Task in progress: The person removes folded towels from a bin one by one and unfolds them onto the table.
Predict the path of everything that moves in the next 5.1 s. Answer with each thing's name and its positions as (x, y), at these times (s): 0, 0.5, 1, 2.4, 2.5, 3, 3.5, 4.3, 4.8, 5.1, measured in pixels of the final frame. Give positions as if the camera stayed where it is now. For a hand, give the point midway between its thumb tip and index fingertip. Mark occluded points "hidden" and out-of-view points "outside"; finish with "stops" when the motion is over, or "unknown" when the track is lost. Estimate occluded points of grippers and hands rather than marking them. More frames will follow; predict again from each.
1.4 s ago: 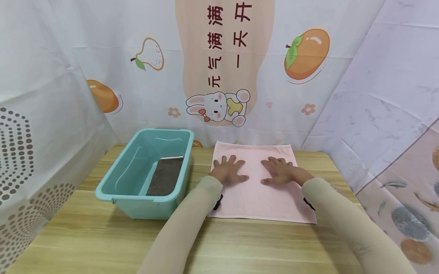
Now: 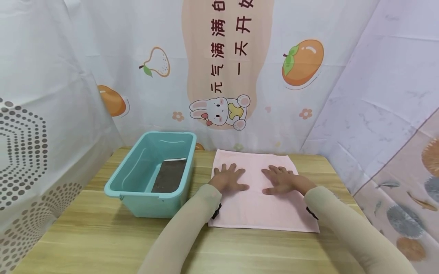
left hand: (246, 179) (244, 172) (236, 159) (180, 137) (178, 138) (173, 150) (166, 160) (161, 166) (164, 165) (167, 166)
right hand: (262, 181) (261, 176) (247, 166) (188, 156) (186, 158) stops

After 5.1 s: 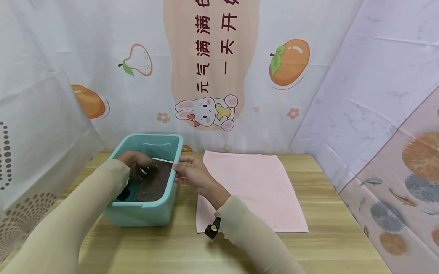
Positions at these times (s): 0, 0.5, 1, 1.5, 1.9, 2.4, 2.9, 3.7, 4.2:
brown towel with green stripes and panda print: (155, 181) (155, 179) (156, 177) (156, 171) (152, 161) (140, 138) (142, 122) (184, 125) (206, 141)
left hand: (152, 171) (152, 168) (155, 160) (151, 147) (141, 129) (126, 100) (124, 80) (171, 82) (196, 98)
right hand: (170, 164) (170, 164) (171, 164) (171, 164) (170, 164) (170, 164) (170, 164) (195, 164) (222, 163)

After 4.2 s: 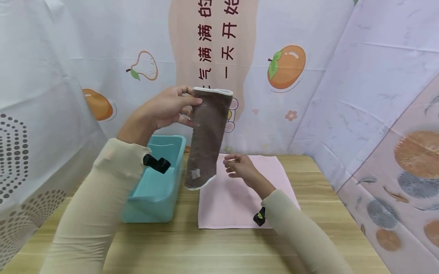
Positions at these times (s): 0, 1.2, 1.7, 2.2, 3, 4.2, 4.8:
brown towel with green stripes and panda print: (207, 138) (269, 190) (282, 208) (259, 204) (238, 210) stops
left hand: (198, 100) (269, 157) (283, 176) (256, 171) (217, 183) (219, 195) (223, 191)

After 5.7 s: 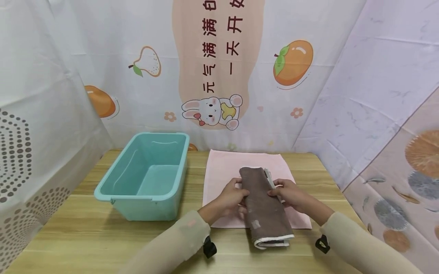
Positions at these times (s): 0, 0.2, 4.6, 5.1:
brown towel with green stripes and panda print: (265, 206) (277, 210) (325, 226) (328, 230)
left hand: (247, 188) (258, 191) (358, 256) (321, 244)
right hand: (267, 193) (279, 196) unknown

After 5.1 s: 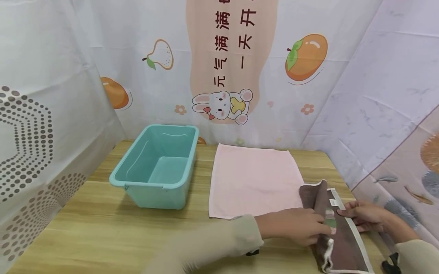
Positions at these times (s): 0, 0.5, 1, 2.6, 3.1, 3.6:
brown towel with green stripes and panda print: (335, 227) (318, 227) stops
left hand: (327, 240) (287, 251) (292, 243) (361, 246) (358, 241) (351, 233)

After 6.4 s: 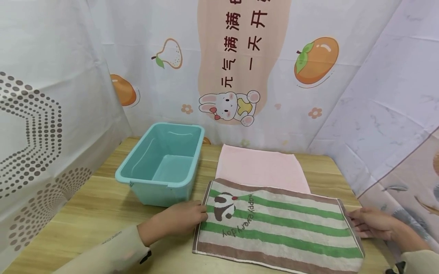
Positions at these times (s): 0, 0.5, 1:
left hand: (200, 222) (219, 191) unknown

